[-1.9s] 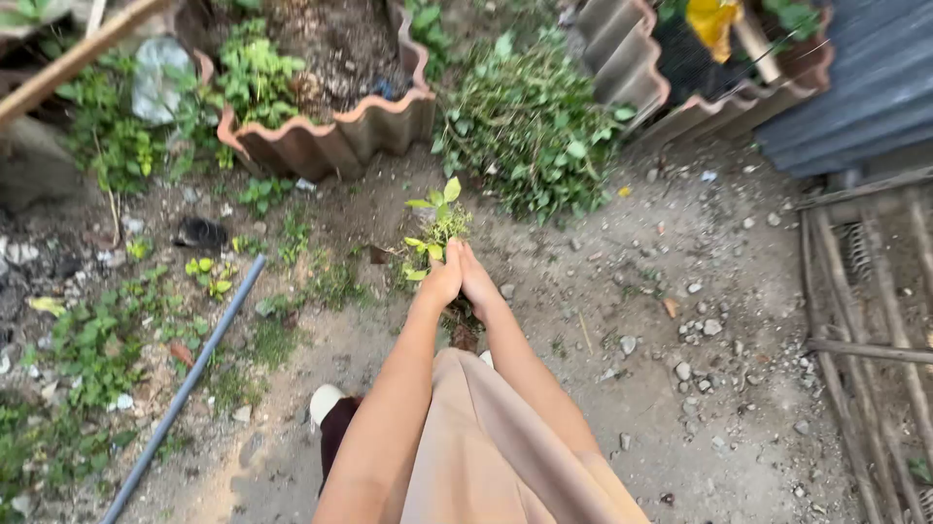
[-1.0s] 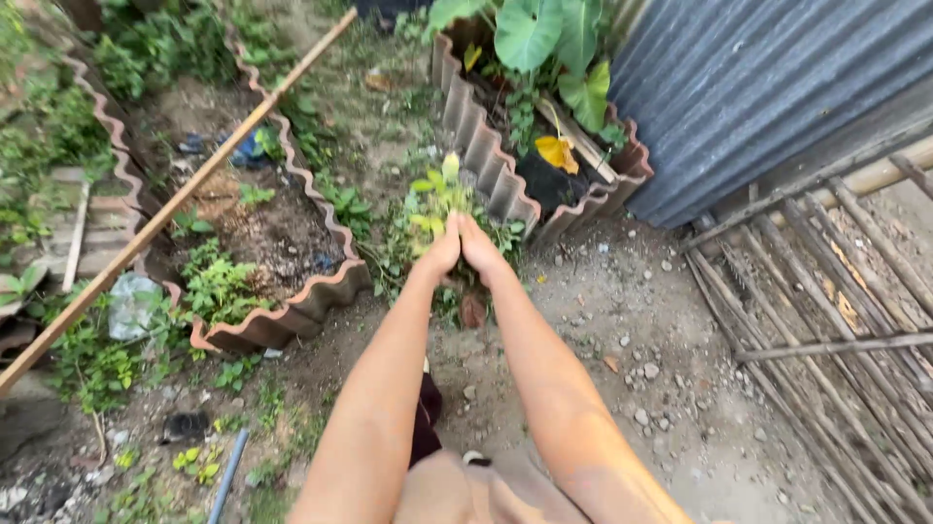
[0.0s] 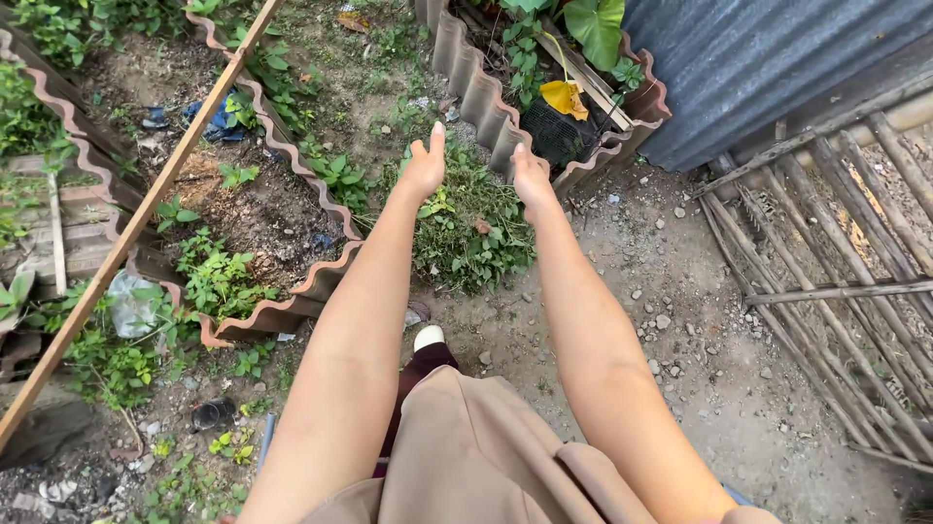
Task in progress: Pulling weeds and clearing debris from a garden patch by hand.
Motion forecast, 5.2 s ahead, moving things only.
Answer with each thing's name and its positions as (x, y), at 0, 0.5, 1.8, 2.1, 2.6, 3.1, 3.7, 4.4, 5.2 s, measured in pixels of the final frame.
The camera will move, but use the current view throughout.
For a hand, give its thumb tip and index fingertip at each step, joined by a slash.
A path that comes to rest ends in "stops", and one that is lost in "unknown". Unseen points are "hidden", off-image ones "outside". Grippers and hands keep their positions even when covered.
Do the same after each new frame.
left hand: (439, 127)/(414, 142) (432, 172)/(396, 183) outside outside outside (175, 447)/(169, 450) (229, 396)/(224, 399) (240, 396)/(238, 397) (237, 402)/(236, 398)
right hand: (522, 145)/(516, 151) (526, 166)/(514, 176) (244, 432)/(252, 433) (174, 482)/(188, 477) (139, 446)/(160, 442) (234, 402)/(254, 391) (283, 376)/(289, 366) (273, 402)/(276, 400) (349, 350)/(358, 356)

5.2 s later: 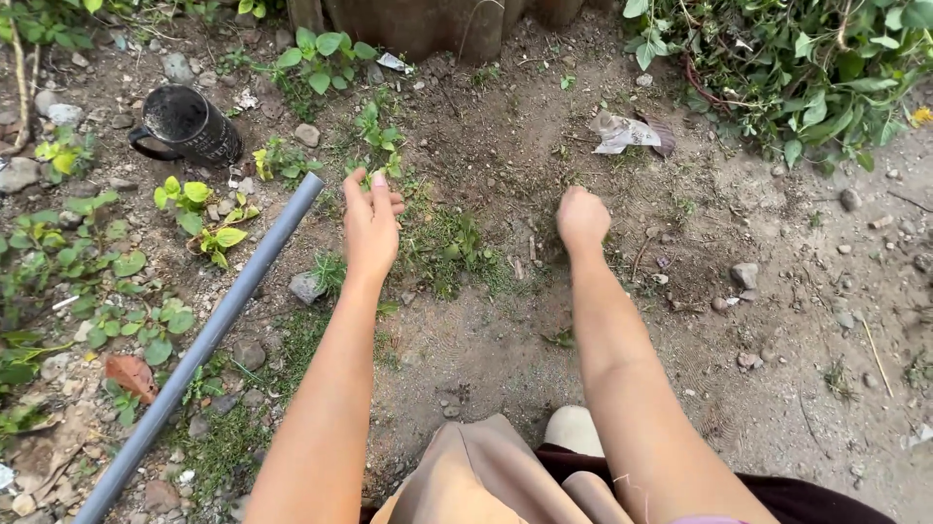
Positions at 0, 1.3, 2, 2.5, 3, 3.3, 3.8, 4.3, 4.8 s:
small broad-leaved weed: (571, 233) (458, 370) stops
left hand: (378, 176)/(366, 167) (471, 171)/(459, 161) (499, 160)/(489, 149) (497, 154)/(490, 143) (494, 151)/(488, 143) (547, 159)/(540, 148) (516, 166)/(509, 156) (548, 191)/(539, 181) (492, 163)/(487, 157)
right hand: (570, 184)/(571, 204) (609, 225)/(619, 233) (621, 243)/(637, 237) (673, 225)/(680, 234) (658, 263)/(661, 267) (536, 283)/(538, 254) (654, 271)/(667, 271) (582, 298)/(596, 294) (527, 299)/(559, 291)

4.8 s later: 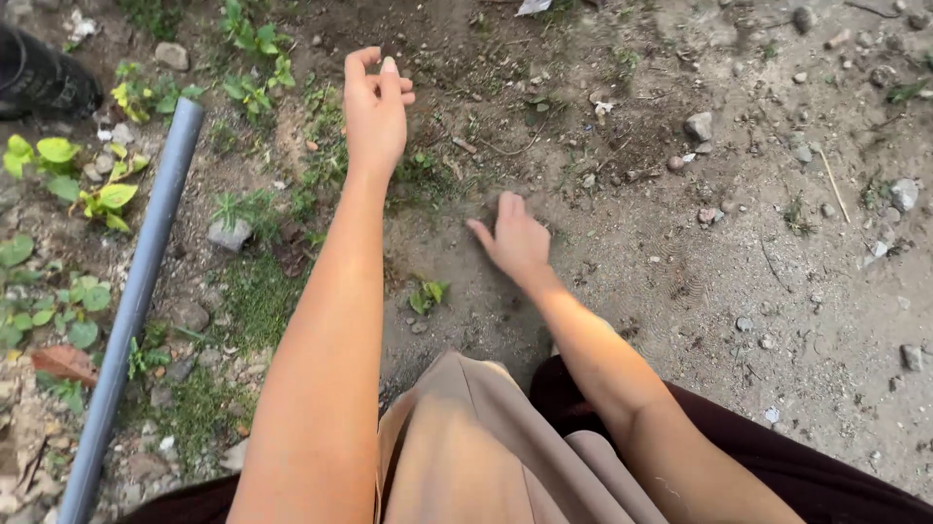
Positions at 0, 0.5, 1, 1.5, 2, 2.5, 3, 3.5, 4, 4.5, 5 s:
clump of fine grassy weeds: (417, 175) (417, 175) (338, 182) (338, 186) (338, 186) (338, 186) (338, 186) (343, 196) (338, 302) (359, 300) (340, 305)
left hand: (388, 67)/(383, 61) (243, 95)/(241, 88) (262, 95)/(251, 83) (279, 102)/(270, 90) (270, 105)/(263, 93) (277, 107)/(267, 96) (260, 117)/(251, 106) (253, 123)/(246, 114) (247, 138)/(240, 129) (264, 141)/(253, 135) (266, 133)/(259, 124)
right hand: (469, 220)/(503, 205) (383, 202)/(372, 150) (385, 185)/(390, 182) (384, 216)/(406, 171) (484, 140)/(495, 138) (403, 227)/(409, 213) (338, 259)/(300, 244) (347, 224)/(353, 209) (357, 358)/(344, 334) (364, 190)/(386, 171) (367, 323)/(368, 299)

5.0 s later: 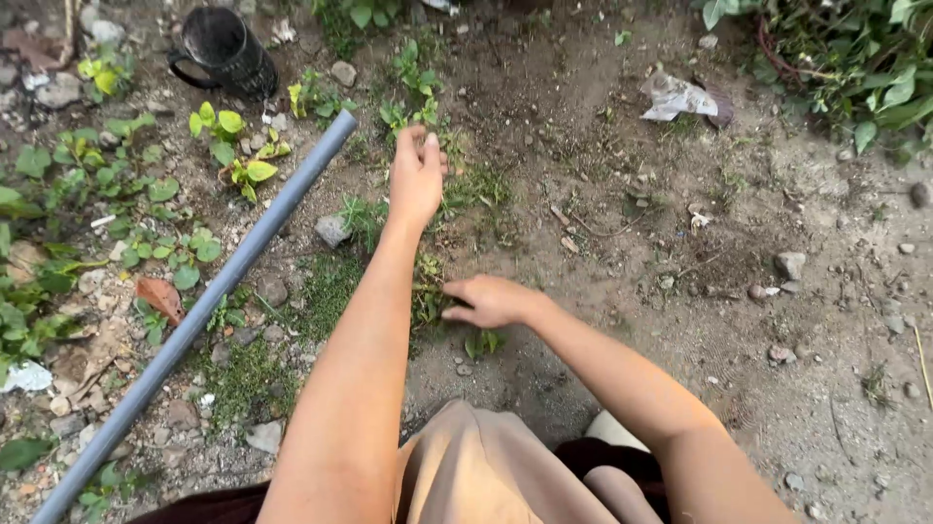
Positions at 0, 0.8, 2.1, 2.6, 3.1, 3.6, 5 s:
left hand: (433, 133)/(427, 125) (381, 149)/(373, 137) (417, 142)/(410, 133) (415, 150)/(405, 140) (417, 155)/(406, 148) (413, 157)/(405, 149) (447, 204)/(410, 190)
right hand: (446, 318)/(452, 298) (477, 182)/(487, 177) (483, 224)/(488, 211) (477, 198)/(495, 173) (463, 183)/(465, 181) (452, 261)/(461, 266) (459, 230)/(471, 227)

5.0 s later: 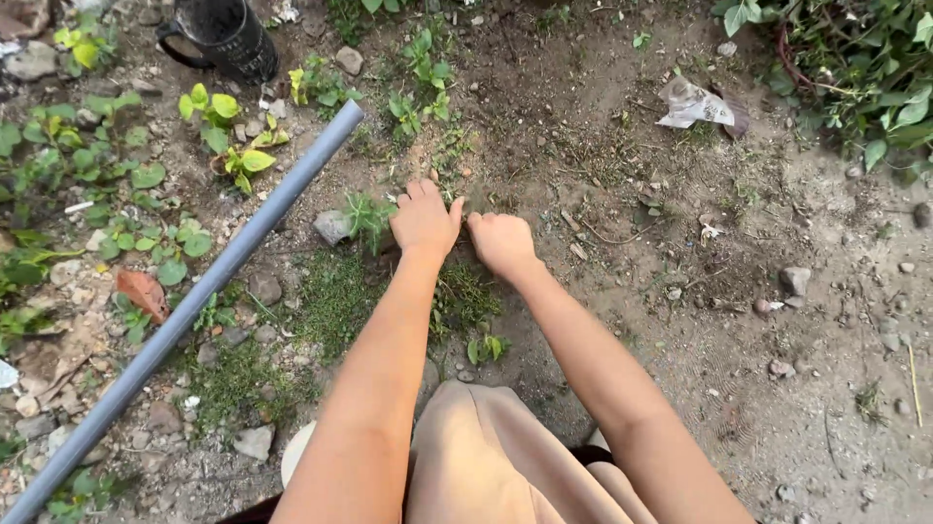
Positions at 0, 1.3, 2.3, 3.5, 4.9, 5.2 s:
left hand: (460, 199)/(423, 182) (353, 212)/(342, 190) (367, 292)/(361, 300) (376, 241)/(371, 237) (355, 249)/(342, 253) (278, 319)/(276, 314)
right hand: (470, 227)/(482, 224) (527, 177)/(539, 187) (390, 209)/(399, 201) (435, 238)/(434, 234) (446, 162)/(468, 148) (340, 254)/(357, 222)

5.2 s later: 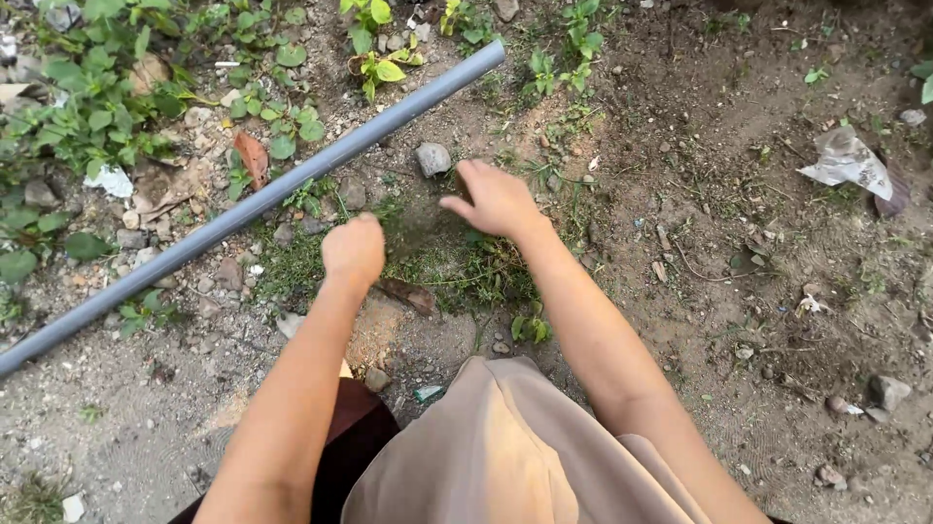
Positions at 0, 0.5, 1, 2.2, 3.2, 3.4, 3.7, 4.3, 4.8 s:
long grey plastic pipe: (254, 205) (254, 205) (254, 205) (254, 205) (254, 205) (254, 205) (254, 205) (254, 205) (246, 234)
clump of fine grassy weeds: (481, 272) (481, 272) (481, 272) (481, 272) (484, 300) (424, 342) stops
left hand: (365, 234)/(363, 229) (370, 252)/(338, 242) (448, 251)/(410, 214) (407, 229)/(371, 213) (445, 242)/(453, 229) (429, 277)/(436, 266) (442, 313)/(451, 291) (469, 332)/(460, 333) (291, 212)/(280, 199)
right hand: (444, 195)/(468, 173) (389, 264)/(398, 222) (474, 227)/(477, 222) (434, 240)/(450, 226) (538, 217)/(569, 208) (476, 218)/(501, 203) (413, 256)/(420, 208) (434, 268)/(443, 262) (458, 194)/(473, 184)

